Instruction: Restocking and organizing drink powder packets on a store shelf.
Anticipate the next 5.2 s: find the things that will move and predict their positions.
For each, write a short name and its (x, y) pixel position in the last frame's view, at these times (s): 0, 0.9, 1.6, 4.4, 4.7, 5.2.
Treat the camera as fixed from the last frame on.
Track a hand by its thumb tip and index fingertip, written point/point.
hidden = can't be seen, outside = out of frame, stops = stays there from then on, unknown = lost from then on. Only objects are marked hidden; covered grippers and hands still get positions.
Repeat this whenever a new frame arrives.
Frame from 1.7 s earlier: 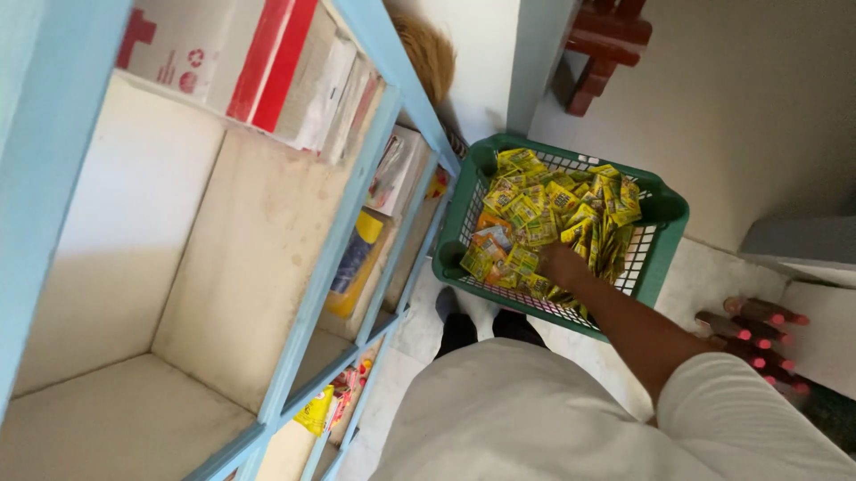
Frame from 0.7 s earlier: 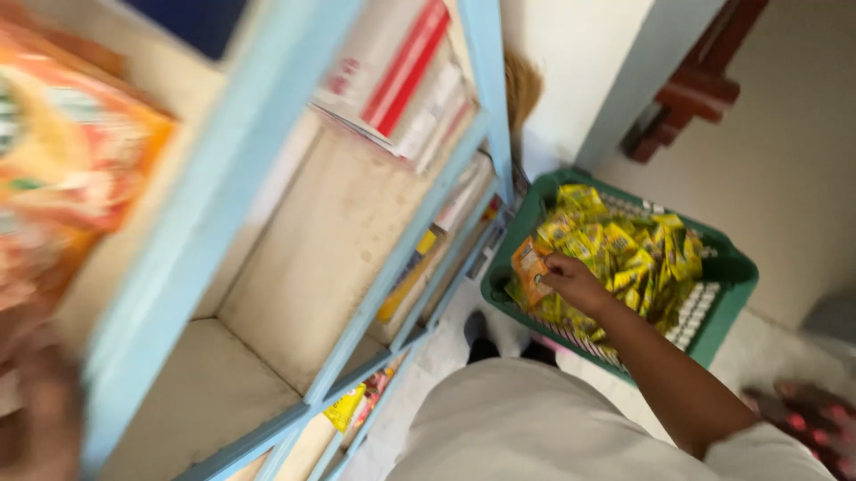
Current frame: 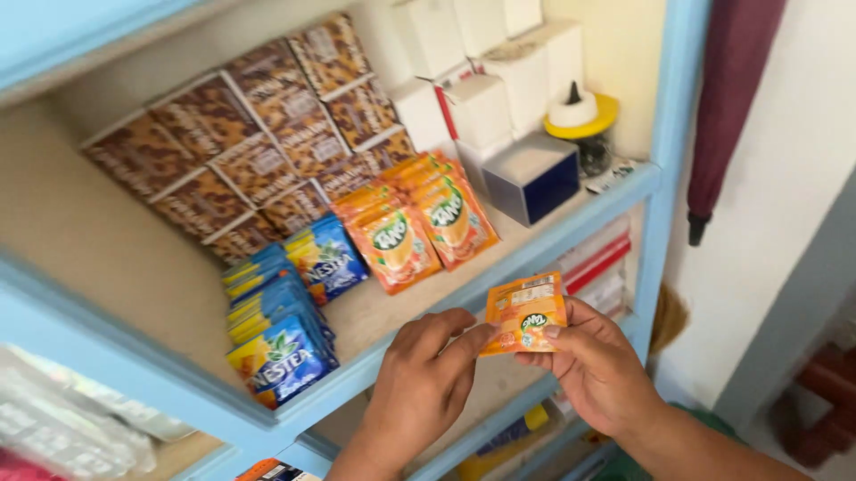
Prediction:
orange Tang packet: (523, 314) (434, 213) (416, 224) hidden (365, 212) (365, 212)
left hand: (475, 363)/(490, 327) (400, 223)/(394, 198) (396, 237)/(395, 202) (424, 299)/(439, 292) (389, 309)/(405, 297) (370, 371)/(380, 354)
right hand: (553, 329)/(532, 308) (457, 195)/(459, 196) (428, 254)/(416, 213) outside outside (665, 449)/(656, 442)

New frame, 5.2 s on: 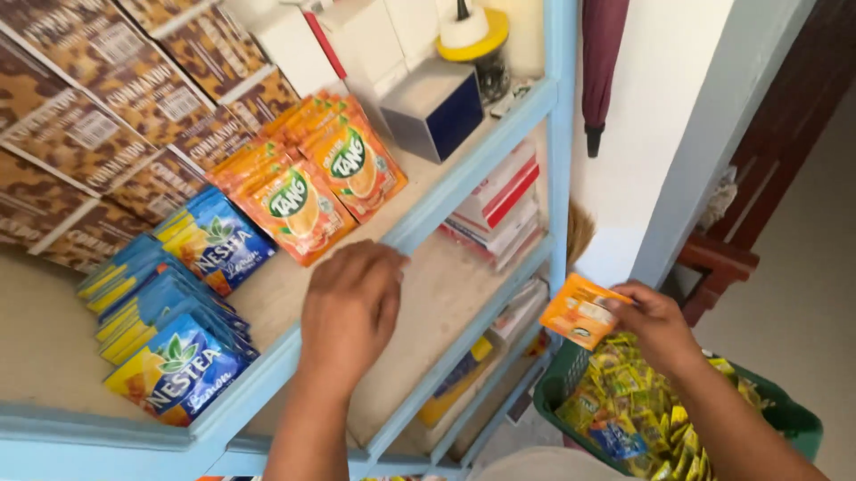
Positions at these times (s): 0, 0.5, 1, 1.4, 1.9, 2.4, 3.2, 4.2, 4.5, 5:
orange Tang packet: (584, 311) (429, 353) (414, 420) (385, 353) (286, 189) (267, 217) (244, 222) hidden hidden hidden
blue Nestea lemon packet: (617, 440) (617, 440) (617, 440) (617, 440) (617, 440) (617, 440) (617, 440) (617, 440) (581, 426) (604, 435)
left hand: (392, 280)/(399, 261) (409, 365)/(413, 333) (377, 356)/(386, 345) (353, 342)/(361, 313) (279, 201)/(261, 157) (248, 221)/(237, 186) (236, 225)/(214, 190) unknown
right hand: (611, 303)/(603, 301) (506, 339)/(503, 329) (468, 357)/(430, 301) (437, 302)/(421, 270) (363, 158)/(332, 118) (318, 185)/(297, 155) (308, 227)/(244, 186) (610, 385)/(610, 373) (597, 439)/(585, 422) (619, 440)/(596, 413)

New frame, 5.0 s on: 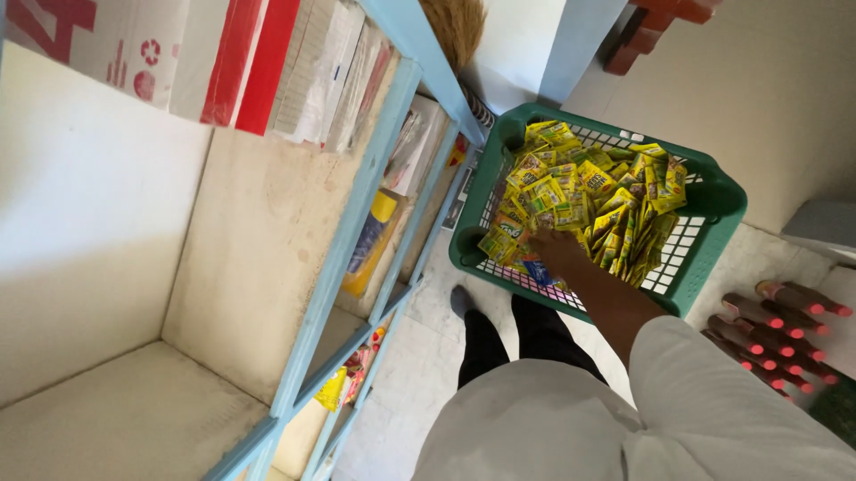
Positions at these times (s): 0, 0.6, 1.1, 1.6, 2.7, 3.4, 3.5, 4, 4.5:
blue Nestea lemon packet: (539, 271) (488, 238) outside hidden hidden hidden hidden hidden hidden
right hand: (554, 271)/(530, 247) (511, 229)/(509, 226) outside unknown

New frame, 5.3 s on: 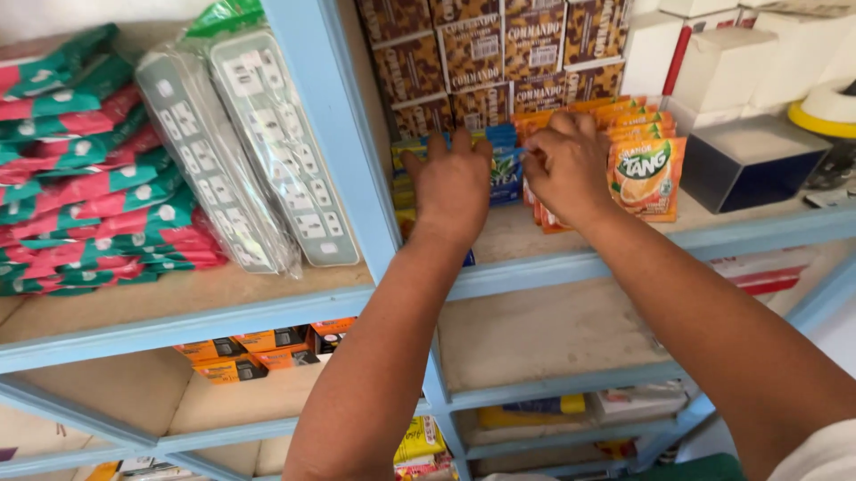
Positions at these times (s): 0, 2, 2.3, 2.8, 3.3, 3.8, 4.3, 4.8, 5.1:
blue Nestea lemon packet: (498, 174) hidden hidden hidden (447, 167) stops
orange Tang packet: hidden hidden hidden hidden outside (680, 451) (589, 236) (546, 196) (550, 166)
left hand: (472, 168)/(476, 157) (507, 371)/(509, 359) (573, 427)/(584, 425) (589, 476)/(604, 470) (639, 454)/(656, 448) (649, 456)/(661, 438) (549, 243)/(551, 223) (520, 207)/(517, 148) (523, 193)/(530, 129)
right hand: (526, 162)/(528, 148) outside outside outside outside (720, 454)/(708, 439) (642, 249)/(638, 228) (576, 202)/(586, 201) (584, 175)/(608, 157)

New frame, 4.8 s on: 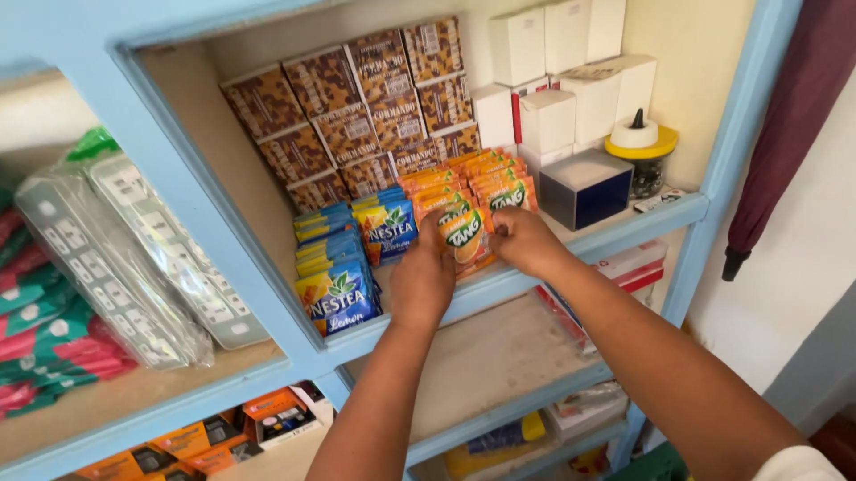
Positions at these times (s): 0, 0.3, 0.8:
orange Tang packet: (467, 239) (462, 220) (465, 220)
left hand: (449, 251)/(437, 211) (448, 242)/(441, 201) (465, 254)/(460, 239)
right hand: (490, 238)/(497, 236) (488, 219)/(501, 204) (478, 271)/(476, 262)

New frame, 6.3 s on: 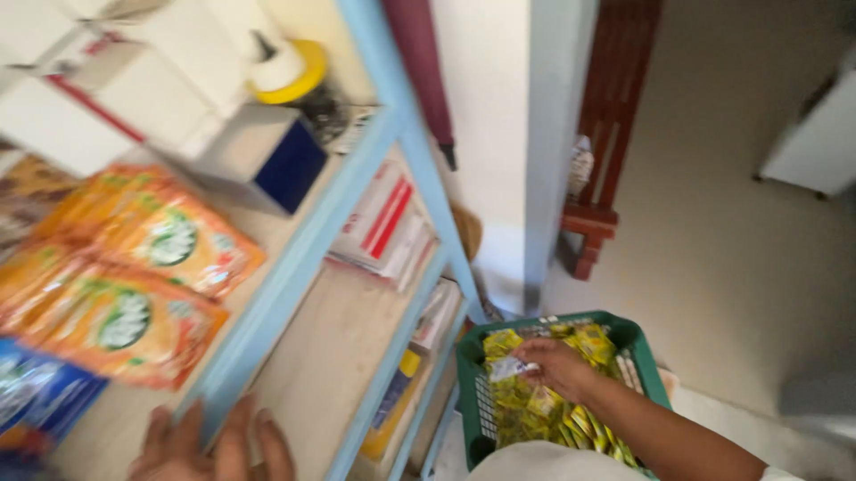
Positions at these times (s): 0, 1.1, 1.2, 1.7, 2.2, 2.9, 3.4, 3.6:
blue Nestea lemon packet: (510, 367) outside outside outside outside outside outside outside
right hand: (521, 353)/(514, 355) outside outside outside outside outside outside outside

